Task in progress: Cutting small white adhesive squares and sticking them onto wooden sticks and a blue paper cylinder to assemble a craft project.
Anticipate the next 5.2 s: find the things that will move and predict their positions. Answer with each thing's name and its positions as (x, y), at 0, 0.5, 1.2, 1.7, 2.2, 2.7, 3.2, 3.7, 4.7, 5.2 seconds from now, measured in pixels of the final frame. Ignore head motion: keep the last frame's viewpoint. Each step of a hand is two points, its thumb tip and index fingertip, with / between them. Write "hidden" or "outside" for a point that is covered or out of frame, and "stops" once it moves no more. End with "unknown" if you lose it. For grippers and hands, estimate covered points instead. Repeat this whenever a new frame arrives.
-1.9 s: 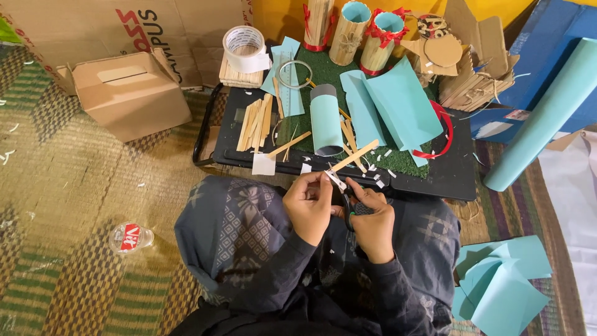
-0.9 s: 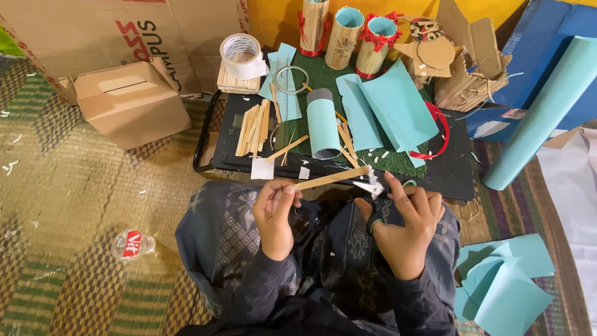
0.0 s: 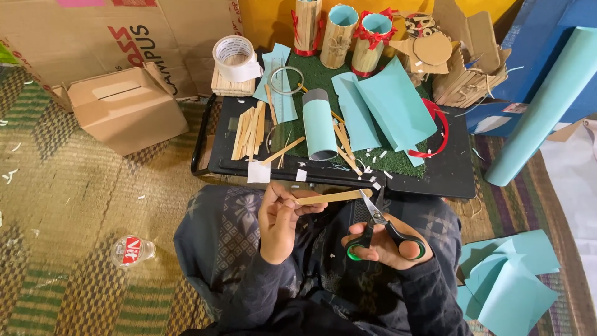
black scissors with green-lined handles: (382, 226) (378, 225) (367, 228) (358, 214) (362, 217) (372, 224) (369, 234) (371, 254) (363, 229) (360, 231)
flat wooden craft stick: (333, 197) (334, 203) (321, 209) (326, 188) hidden hidden hidden (329, 229) (310, 211) (309, 209)
left hand: (288, 200)/(289, 201) (286, 203)/(287, 201) (285, 197)/(326, 190) (333, 193)/(344, 189) (338, 201)/(338, 200) (339, 201)/(341, 209) (336, 218)/(336, 221) (337, 234)/(340, 236) (337, 217)/(335, 222) (335, 215)/(336, 213)
right hand: (420, 252)/(367, 224) (423, 245)/(363, 220) (398, 240)/(346, 220) (405, 221)/(324, 211) (387, 235)/(355, 228) (393, 237)/(367, 232) (386, 252)/(366, 242) (401, 284)/(374, 264) (392, 239)/(375, 185) (372, 239)/(369, 187)

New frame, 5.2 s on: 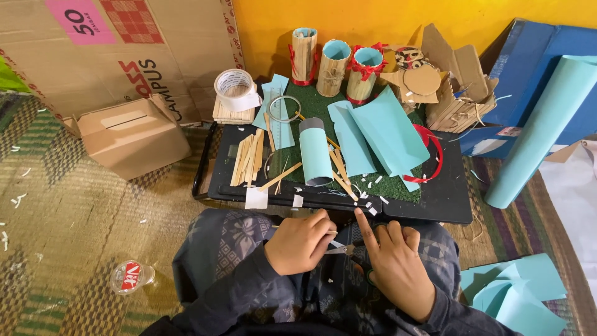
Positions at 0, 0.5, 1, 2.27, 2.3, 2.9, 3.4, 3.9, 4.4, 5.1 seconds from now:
black scissors with green-lined handles: (354, 251) (351, 252) (350, 253) (335, 239) (335, 239) (336, 241) (348, 239) (401, 243) (405, 246) (364, 229)
flat wooden craft stick: (303, 230) (299, 230) (299, 236) hidden hidden (297, 239) (304, 236) (311, 233) (300, 235) (329, 257)
left hand: (328, 235)/(329, 233) (324, 238)/(324, 243) (328, 240)/(324, 241) (309, 232)/(314, 226) (307, 232)/(313, 228) (310, 233)/(314, 230) (318, 221)/(318, 221) (335, 224)/(342, 200) (325, 223)/(324, 199) (329, 245)/(336, 234)
right hand: (367, 259)/(361, 207) (363, 264)/(359, 211) (376, 257)/(358, 214) (366, 247)/(351, 205) (364, 247)/(350, 204) (365, 247)/(353, 206) (365, 260)/(357, 217) (383, 254)/(402, 232) (386, 256)/(405, 236) (343, 233)/(348, 218)

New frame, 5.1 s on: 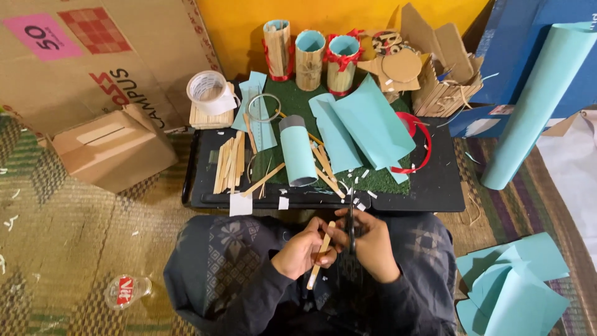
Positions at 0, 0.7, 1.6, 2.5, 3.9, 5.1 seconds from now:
black scissors with green-lined handles: (352, 227) (354, 249) (333, 243) (396, 232) (311, 249) (307, 242)
flat wooden craft stick: (321, 255) (327, 213) (319, 208) (321, 204) (320, 185) (320, 185)
left hand: (318, 244)/(325, 232) (307, 242)/(312, 239) (299, 239)/(304, 233) (307, 225)/(308, 219) (282, 215)/(286, 211) (279, 212)/(280, 211)
right hand: (330, 233)/(336, 216) (341, 242)/(345, 231) (350, 261)/(335, 222) (374, 228)/(403, 201) (297, 260)/(301, 251) (294, 249)/(295, 251)

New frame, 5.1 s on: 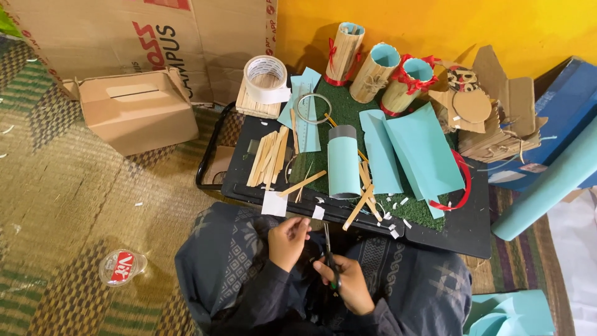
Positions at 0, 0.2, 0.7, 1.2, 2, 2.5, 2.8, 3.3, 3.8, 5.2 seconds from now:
black scissors with green-lined handles: (331, 261) (322, 260) (318, 256) (318, 255) (319, 253) (319, 254) (319, 254) (320, 253) (320, 253) (360, 224)
left hand: (307, 224)/(308, 222) (311, 220)/(312, 219) (316, 221)/(315, 221) (317, 222)/(315, 222) (317, 222)/(316, 223) (317, 221)/(316, 223) (317, 222)/(316, 224) (317, 221)/(316, 223) (316, 222)/(315, 224) (320, 222)/(323, 224)
right hand: (318, 266)/(317, 268) (307, 262)/(309, 268) (304, 259)/(308, 266) (303, 259)/(307, 267) (305, 256)/(306, 265) (304, 256)/(307, 266) (306, 254)/(306, 263) (305, 255)/(306, 261) (307, 254)/(310, 266) (358, 242)/(362, 239)

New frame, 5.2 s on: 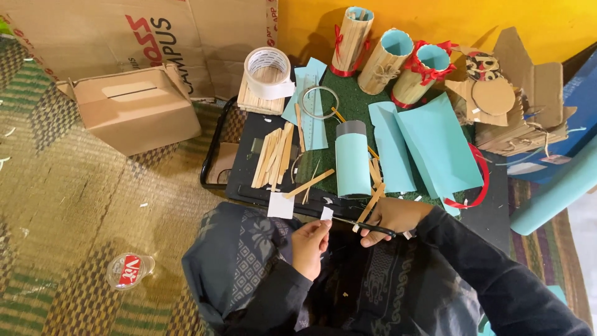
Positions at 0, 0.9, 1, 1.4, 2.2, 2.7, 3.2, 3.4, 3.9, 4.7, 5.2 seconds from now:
black scissors with green-lined handles: (368, 227) (363, 227) (363, 227) (363, 228) (364, 227) (373, 238) (388, 249) (389, 257) (408, 271) (450, 267) (439, 273)
flat wooden craft stick: (369, 206) (369, 206) (369, 206) (369, 206) (369, 206) (369, 206) (369, 206) (369, 206) (369, 206) (384, 249) (375, 262)
left hand: (327, 224)/(330, 226) (329, 225)/(329, 228) (329, 225)/(329, 229) (329, 225)/(329, 229) (330, 227)/(329, 231) (337, 241)/(339, 240) (354, 259)/(359, 251) (359, 265)/(364, 255) (353, 247)/(358, 231) (373, 252)/(383, 249) (375, 266)/(378, 262)
right hand: (367, 246)/(370, 242) (359, 247)/(362, 238) (359, 247)/(363, 239) (361, 246)/(362, 238) (359, 245)/(362, 238) (376, 262)/(379, 253) (367, 255)/(371, 237) (367, 258)/(374, 241) (384, 270)/(392, 255) (418, 265)/(424, 250) (411, 271)/(420, 260)

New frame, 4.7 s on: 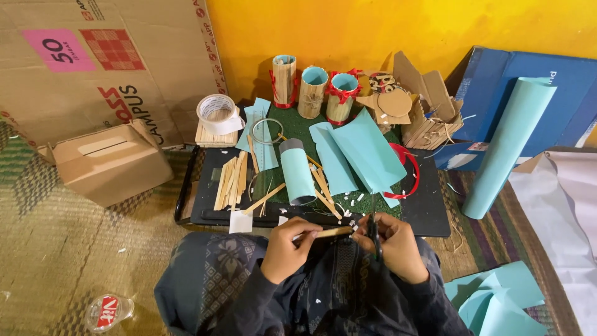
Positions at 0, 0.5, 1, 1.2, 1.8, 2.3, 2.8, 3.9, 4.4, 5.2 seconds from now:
black scissors with green-lined handles: (375, 234) (364, 240) (359, 239) (355, 236) (383, 211) (370, 197) (376, 192) stops
flat wooden craft stick: (326, 233) (317, 243) (319, 245) (317, 244) (297, 226) (290, 206) (297, 182) (288, 184) (291, 187) (308, 181)
left hand: (314, 235)/(320, 230) (312, 243)/(314, 239) (313, 247)/(316, 244) (313, 248)/(315, 244) (284, 232)/(285, 225) (274, 212)/(267, 203) (290, 181)/(284, 168) (308, 181)/(308, 178) (310, 184)/(309, 179) (308, 189)/(324, 180)
right hand: (355, 241)/(359, 228) (348, 246)/(354, 235) (344, 245)/(351, 231) (343, 241)/(352, 229) (364, 228)/(385, 199) (382, 197)/(384, 194) (328, 185)/(326, 182) (316, 186)/(319, 182) (320, 184)/(324, 185) (330, 174)/(327, 158)

